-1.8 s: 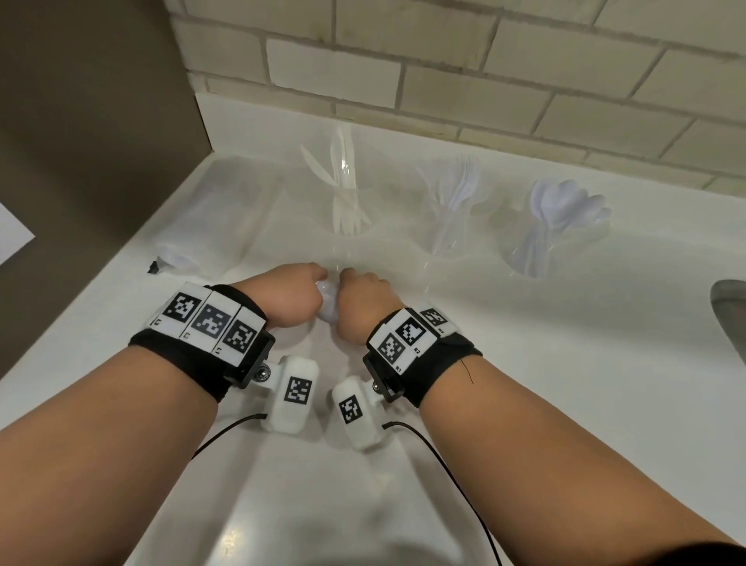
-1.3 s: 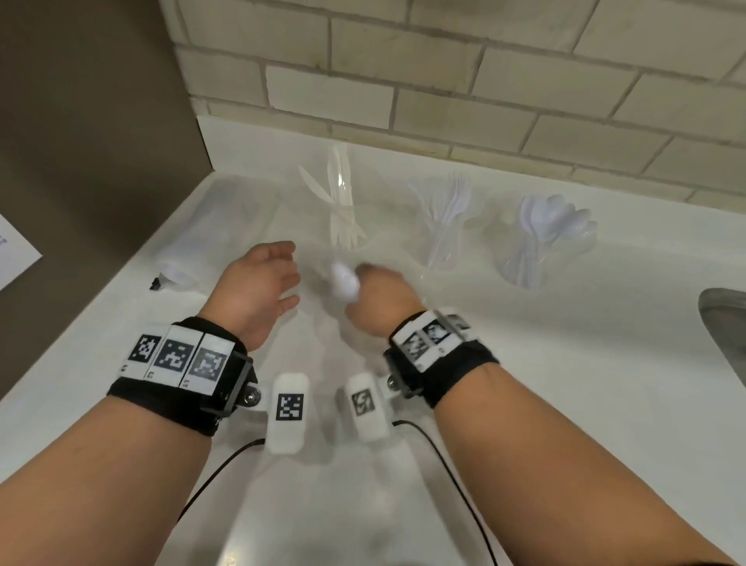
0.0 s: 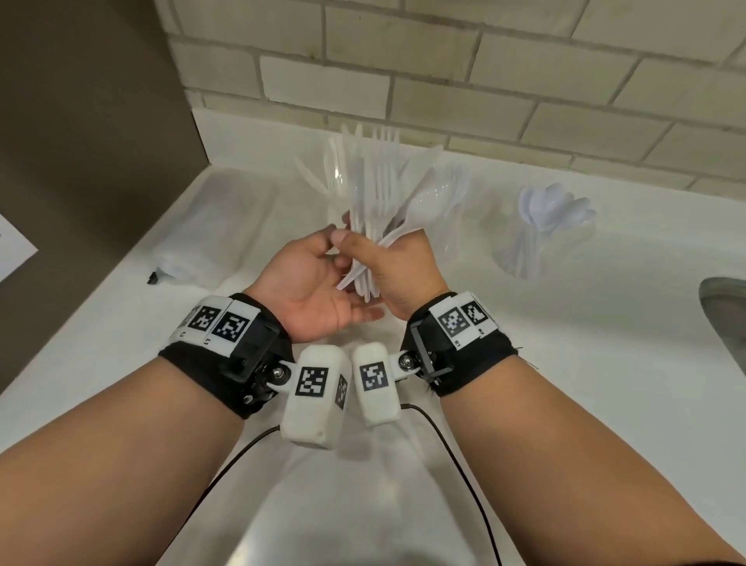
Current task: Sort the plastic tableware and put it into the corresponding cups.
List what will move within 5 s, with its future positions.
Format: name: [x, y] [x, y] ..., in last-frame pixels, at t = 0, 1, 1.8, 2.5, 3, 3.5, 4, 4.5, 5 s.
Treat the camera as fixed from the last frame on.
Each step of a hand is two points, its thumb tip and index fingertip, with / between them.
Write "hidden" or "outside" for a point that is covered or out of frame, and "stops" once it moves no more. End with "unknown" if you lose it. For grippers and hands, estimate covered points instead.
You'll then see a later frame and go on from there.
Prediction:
bunch of white plastic cutlery: [375, 216] [349, 222] [323, 230] [341, 238] [346, 257] [338, 259] [346, 266] [346, 266] [300, 254]
few white plastic knives: hidden hidden hidden [414, 182] [435, 182] [488, 139] [429, 185] [519, 111] [401, 55]
left hand: [340, 229]/[386, 242] [385, 252]/[390, 249] [362, 233]/[348, 238] [376, 265]/[356, 256] [375, 238]/[374, 258] [360, 237]/[369, 262] [375, 251]/[383, 275] [369, 250]/[379, 285] [333, 249]/[326, 272]
right hand: [337, 237]/[344, 223] [337, 316]/[355, 315] [368, 222]/[361, 195] [423, 128]/[420, 146] [369, 185]/[391, 190] [503, 95]/[499, 111] [380, 193]/[381, 200] [530, 75]/[510, 81] [381, 39]/[372, 44]

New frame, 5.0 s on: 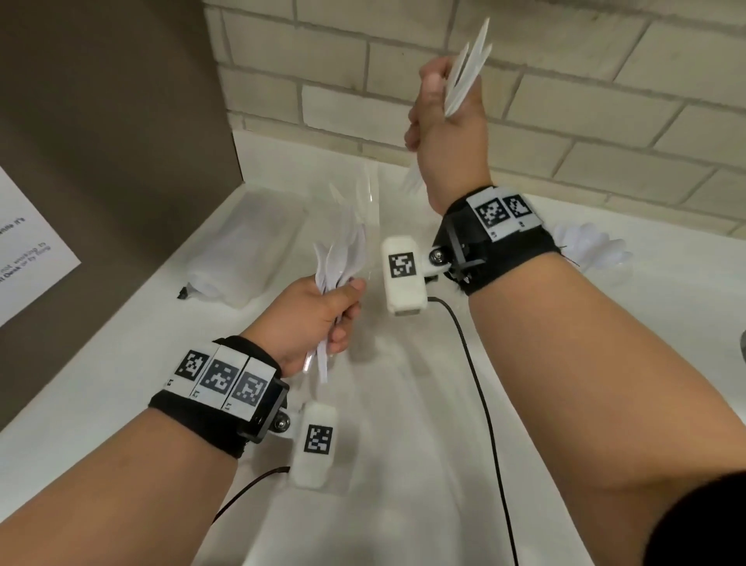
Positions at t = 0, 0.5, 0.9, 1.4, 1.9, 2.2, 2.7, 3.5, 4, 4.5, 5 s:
bunch of white plastic cutlery: [333, 284] [312, 270] [342, 258] [448, 251] [448, 256] [443, 255] [417, 234] [414, 233] [409, 234] [443, 240] [494, 255]
few white plastic knives: [452, 99] [378, 185] [387, 198] stops
few white plastic forks: hidden hidden hidden hidden [492, 235] [499, 223] [542, 188] [578, 139] [483, 234] stops
left hand: [366, 281]/[358, 303] [337, 265]/[332, 291] [366, 254]/[358, 275] [463, 274]/[439, 264] [468, 279]/[442, 265] [459, 276]/[432, 270] [432, 255]/[403, 246] [419, 229]/[432, 252] [410, 225]/[426, 255] [431, 224]/[467, 253] [483, 249]/[483, 270]
right hand: [431, 82]/[422, 87] [361, 166]/[377, 163] [399, 154]/[404, 137] [472, 219]/[462, 238] [475, 235]/[474, 247] [489, 223]/[478, 229] [508, 153]/[523, 159] [564, 119]/[580, 94] [476, 189]/[494, 171] [489, 187]/[473, 198] [513, 233]/[499, 227]

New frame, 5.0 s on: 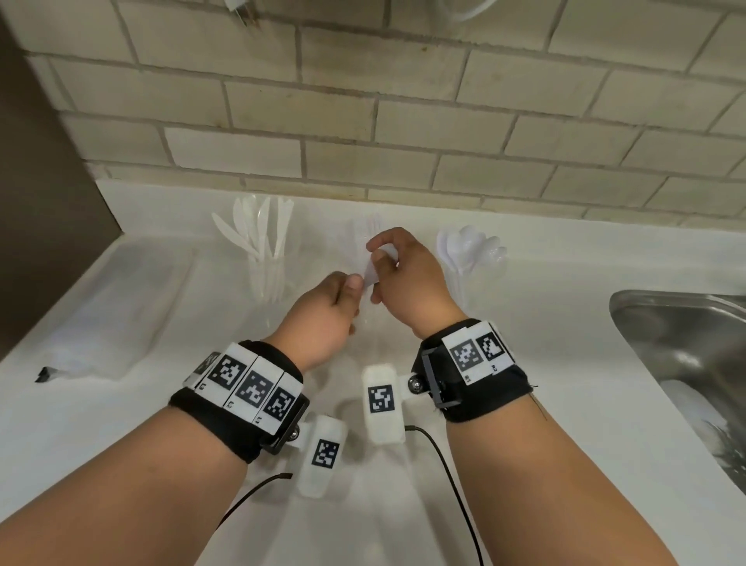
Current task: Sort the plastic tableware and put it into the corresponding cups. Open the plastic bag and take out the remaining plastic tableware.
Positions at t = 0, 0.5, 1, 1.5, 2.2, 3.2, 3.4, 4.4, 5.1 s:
bunch of white plastic cutlery: [371, 273] [482, 225] hidden hidden hidden hidden hidden hidden hidden
translucent zipper bag: [117, 313] [117, 313] [132, 287] [239, 370] [253, 382] [243, 377] [252, 361] [313, 313] [312, 300]
left hand: [356, 270]/[365, 289] [210, 302]/[184, 283] [156, 343]/[162, 305] [258, 378]/[252, 345] [233, 369]/[203, 357] [283, 284]/[292, 280] [320, 261]/[318, 255] [310, 254]/[290, 268] [261, 276]/[288, 262]
right hand: [384, 249]/[370, 246] [499, 202]/[487, 189] [396, 221]/[387, 210] [257, 313]/[277, 356] [279, 341]/[300, 336] [298, 300]/[307, 296] [310, 265]/[323, 268] [400, 183]/[411, 187] [369, 252]/[355, 244]

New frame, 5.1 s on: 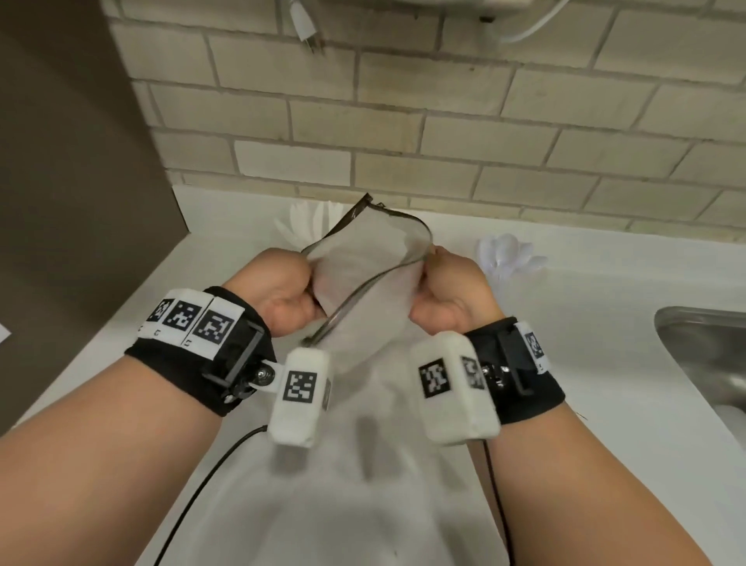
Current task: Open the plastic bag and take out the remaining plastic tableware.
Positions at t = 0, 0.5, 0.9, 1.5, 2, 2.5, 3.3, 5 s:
translucent zipper bag: [367, 292] [356, 295] [346, 297] [348, 338] [346, 342] [346, 348] [336, 348] [329, 354]
large bunch of white plastic cutlery: hidden hidden [345, 332] [347, 339] [347, 347] [354, 354] [333, 344] [328, 346]
left hand: [318, 271]/[342, 260] [327, 272]/[342, 266] [321, 292]/[325, 295] [335, 317]/[358, 306] [340, 354]/[325, 300] [333, 345]/[341, 322] [328, 369]/[314, 327] [323, 363]/[319, 335]
right hand: [416, 254]/[404, 245] [402, 315]/[388, 297] [372, 296]/[360, 267] [384, 310]/[377, 314] [376, 313]/[348, 310] [364, 390]/[355, 313] [351, 360]/[349, 338] [341, 373]/[346, 359]

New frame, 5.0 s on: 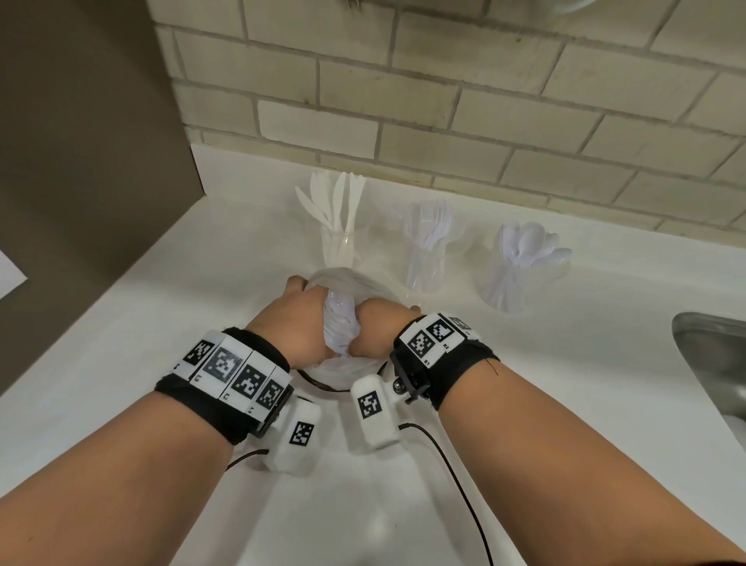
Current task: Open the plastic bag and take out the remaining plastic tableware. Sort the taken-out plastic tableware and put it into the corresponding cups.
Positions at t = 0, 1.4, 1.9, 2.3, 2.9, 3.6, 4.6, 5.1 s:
translucent zipper bag: [346, 327] [337, 325] [290, 307] [192, 296] stops
large bunch of white plastic cutlery: [340, 320] [354, 287] [452, 169] [400, 226] [368, 233] [317, 267] [327, 272] [332, 275]
left hand: [335, 337]/[332, 308] [319, 323]/[323, 278] [242, 295]/[245, 275] [208, 243]/[197, 228] [310, 229]/[374, 249] [345, 250]/[354, 273] [362, 289]/[364, 268] [365, 287]/[364, 260]
right hand: [352, 348]/[357, 335] [352, 320]/[346, 302] [415, 184]/[414, 167] [372, 236]/[369, 221] [333, 257]/[330, 250] [342, 267]/[363, 279] [333, 244]/[345, 246] [324, 238]/[337, 229]

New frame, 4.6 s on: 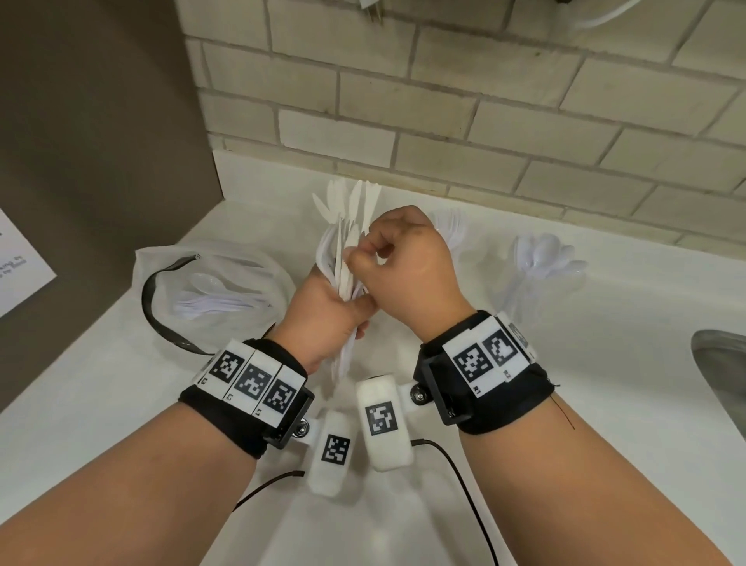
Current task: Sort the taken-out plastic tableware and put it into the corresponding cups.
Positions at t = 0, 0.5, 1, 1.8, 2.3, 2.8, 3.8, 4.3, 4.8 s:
large bunch of white plastic cutlery: [343, 278] [348, 281] [351, 287] [352, 286] [354, 281] [355, 283] [297, 284] [294, 280] [317, 280]
handful of white plastic knives: hidden [362, 242] [462, 162] [384, 227] [407, 233] [401, 219] [392, 123] [361, 210] [360, 209]
left hand: [377, 296]/[380, 275] [380, 294]/[380, 267] [384, 297]/[375, 277] [393, 302]/[382, 283] [393, 293]/[387, 278] [382, 294]/[373, 303] [315, 269]/[329, 286] [312, 262]/[324, 276] [332, 265]/[347, 280]
right hand: [350, 250]/[362, 253] [342, 244]/[355, 236] [478, 110]/[448, 127] [353, 250]/[373, 269] [378, 231]/[374, 233] [375, 218]/[372, 229] [382, 120]/[382, 105] [347, 180]/[348, 168] [386, 176]/[384, 157]

